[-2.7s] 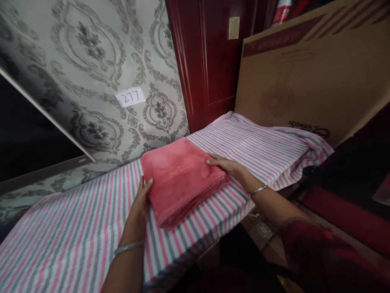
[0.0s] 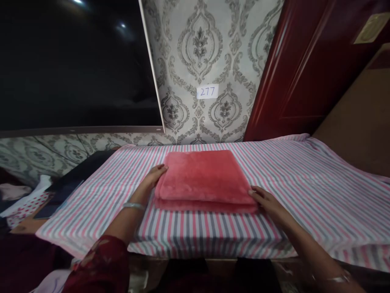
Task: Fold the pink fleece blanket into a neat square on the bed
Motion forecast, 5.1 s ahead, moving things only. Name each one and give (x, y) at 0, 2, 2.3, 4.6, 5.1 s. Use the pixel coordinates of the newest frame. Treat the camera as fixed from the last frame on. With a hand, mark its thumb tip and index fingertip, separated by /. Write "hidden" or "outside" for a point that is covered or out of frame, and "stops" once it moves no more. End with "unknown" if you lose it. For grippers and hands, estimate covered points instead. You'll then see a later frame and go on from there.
folded pink fleece blanket: (203, 180) (212, 188) (202, 179) (216, 184) (213, 181)
left hand: (170, 163)/(164, 158) (155, 195)/(155, 201) (154, 191)/(156, 194) (169, 163)/(167, 158) (167, 162)/(167, 158)

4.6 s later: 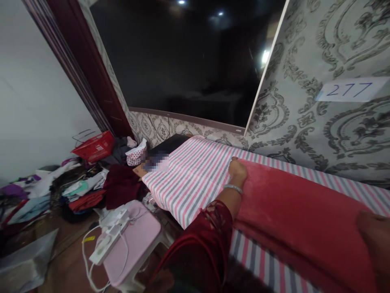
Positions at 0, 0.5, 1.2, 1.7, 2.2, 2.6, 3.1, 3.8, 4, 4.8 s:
folded pink fleece blanket: (302, 221) (301, 217) (295, 208) (299, 210) (292, 207) (300, 210) (305, 214) (301, 210) (296, 207) (302, 211)
left hand: (239, 165)/(237, 158) (238, 163)/(237, 158) (242, 168)/(237, 162) (243, 188)/(237, 175) unknown

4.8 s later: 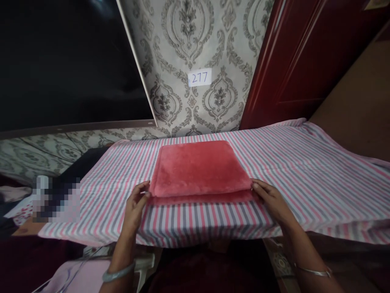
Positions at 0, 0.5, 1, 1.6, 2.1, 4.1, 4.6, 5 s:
left hand: (151, 192)/(151, 183) (153, 190)/(153, 191) (155, 181)/(151, 184) (163, 166)/(159, 159) (160, 170)/(154, 164) (164, 150)/(160, 145) (162, 141)/(161, 142) (162, 150)/(161, 150)
right hand: (250, 184)/(247, 188) (246, 184)/(249, 194) (243, 173)/(240, 176) (230, 157)/(229, 149) (225, 154)/(225, 147) (230, 145)/(228, 143) (227, 142)/(225, 142) unknown

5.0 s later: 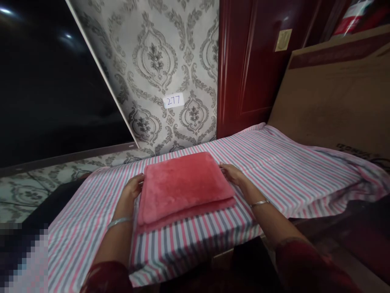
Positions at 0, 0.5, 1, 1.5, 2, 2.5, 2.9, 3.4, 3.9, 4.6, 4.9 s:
left hand: (147, 173)/(146, 172) (149, 188)/(144, 178) (148, 204)/(140, 194) (146, 215)/(136, 201) (148, 216)/(140, 202) (144, 219)/(135, 206) (142, 218)/(136, 207) (141, 216)/(138, 209) (144, 218)/(138, 206) (140, 219)/(137, 209) (140, 219)/(138, 210)

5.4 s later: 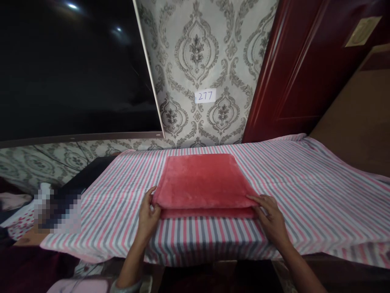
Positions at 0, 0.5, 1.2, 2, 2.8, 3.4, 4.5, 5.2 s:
left hand: (160, 205)/(156, 189) (168, 190)/(167, 176) (189, 186)/(180, 171) (192, 175)/(187, 162) (225, 182)/(227, 168) (224, 183)/(230, 173) (209, 165)/(209, 157) (192, 163)/(188, 159)
right hand: (253, 204)/(246, 198) (247, 190)/(241, 179) (213, 185)/(214, 172) (232, 164)/(230, 155) (226, 157)/(224, 152) (228, 156)/(224, 157) (215, 159)/(213, 153) (214, 165)/(216, 159)

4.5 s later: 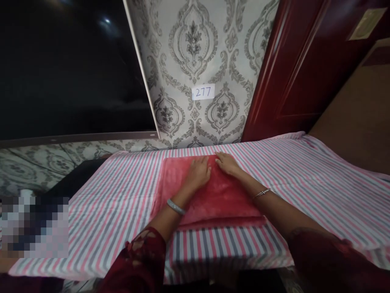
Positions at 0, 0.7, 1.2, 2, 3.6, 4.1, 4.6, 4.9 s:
left hand: (209, 166)/(208, 158) (190, 165)/(185, 160) unknown
right hand: (214, 159)/(213, 153) (214, 166)/(215, 159) stops

